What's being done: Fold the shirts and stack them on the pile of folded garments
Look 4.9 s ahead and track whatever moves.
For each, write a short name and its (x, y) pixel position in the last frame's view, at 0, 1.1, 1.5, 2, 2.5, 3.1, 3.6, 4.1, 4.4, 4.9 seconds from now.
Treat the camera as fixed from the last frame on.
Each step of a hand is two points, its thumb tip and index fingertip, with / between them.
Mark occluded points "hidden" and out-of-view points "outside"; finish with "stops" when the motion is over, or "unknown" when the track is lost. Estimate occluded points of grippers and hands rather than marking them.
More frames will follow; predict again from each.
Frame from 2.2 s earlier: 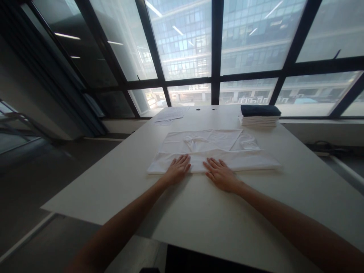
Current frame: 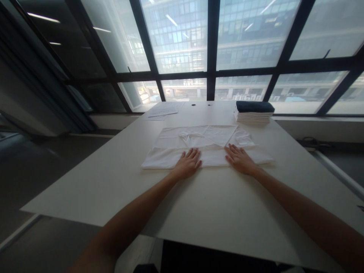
white shirt: (206, 147) (206, 147) (204, 147) (209, 147) (209, 147) (214, 165) (214, 168) (213, 159) (215, 167) (215, 168)
left hand: (202, 161)/(202, 152) (156, 149)/(154, 150) (159, 150)/(157, 145) (179, 159)/(181, 152) (182, 175)/(186, 164) (177, 137)/(174, 135) (176, 135)/(173, 134) (168, 131)/(167, 132) (163, 156)/(166, 155) (161, 169)/(169, 166)
right hand: (228, 156)/(226, 148) (238, 155)/(236, 147) (240, 153)/(238, 144) (233, 158)/(229, 149) (250, 178)/(243, 166) (251, 134)/(250, 131) (245, 135)/(244, 134) (255, 131)/(253, 131) (263, 148)/(260, 149) (267, 155)/(259, 158)

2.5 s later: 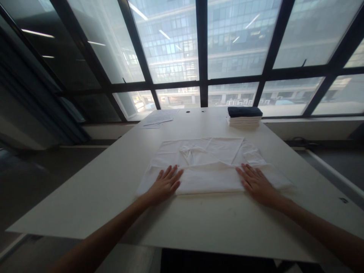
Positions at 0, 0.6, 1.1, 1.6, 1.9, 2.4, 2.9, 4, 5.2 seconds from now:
white shirt: (209, 165) (209, 169) (209, 171) (208, 163) (209, 172) stops
left hand: (178, 182)/(181, 171) (172, 144)/(169, 142) (171, 143)/(168, 141) (162, 140)/(162, 140) (158, 164)/(161, 163) (157, 177)/(164, 174) (208, 165)/(209, 156) (156, 160)/(153, 155) (187, 167)/(188, 158)
right hand: (243, 181)/(236, 169) (242, 138)/(241, 135) (237, 140)/(236, 139) (245, 135)/(244, 135) (253, 150)/(250, 152) (258, 157)/(251, 160) (208, 158)/(206, 151) (208, 160)/(206, 154) (222, 155)/(222, 148)

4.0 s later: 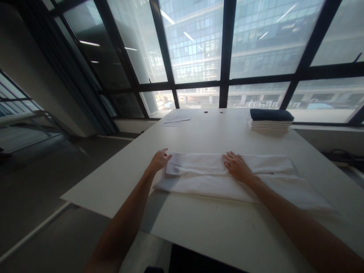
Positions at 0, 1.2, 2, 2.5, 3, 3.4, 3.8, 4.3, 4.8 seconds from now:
white shirt: (230, 177) (233, 177) (233, 177) (233, 177) (233, 175) (238, 177) (213, 174) (209, 173) (209, 172)
left hand: (174, 156)/(172, 151) (203, 167)/(204, 158) (228, 163)/(226, 154) (243, 171)/(244, 162) (252, 178)/(255, 168) (252, 179)/(255, 169) (242, 157)/(245, 154) (239, 164)/(238, 152) (238, 165)/(237, 154)
right hand: (226, 162)/(223, 156) (242, 159)/(241, 152) (259, 158)/(259, 152) (263, 160)/(259, 154) (294, 161)/(295, 167) (292, 166)/(283, 164) (249, 161)/(247, 155) (256, 153)/(251, 148) (247, 151)/(247, 151)

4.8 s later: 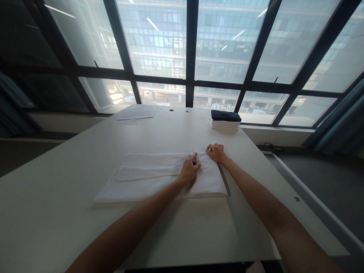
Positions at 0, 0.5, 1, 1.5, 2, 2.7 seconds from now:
left hand: (198, 164)/(198, 153) (197, 164)/(197, 155) (201, 169)/(204, 159) (202, 169)/(203, 159) (194, 161)/(195, 154) (179, 167)/(179, 158)
right hand: (207, 149)/(207, 149) (204, 182)/(206, 167) (201, 161)/(199, 155) (206, 157)/(206, 152) (192, 178)/(196, 163) (195, 178)/(197, 164)

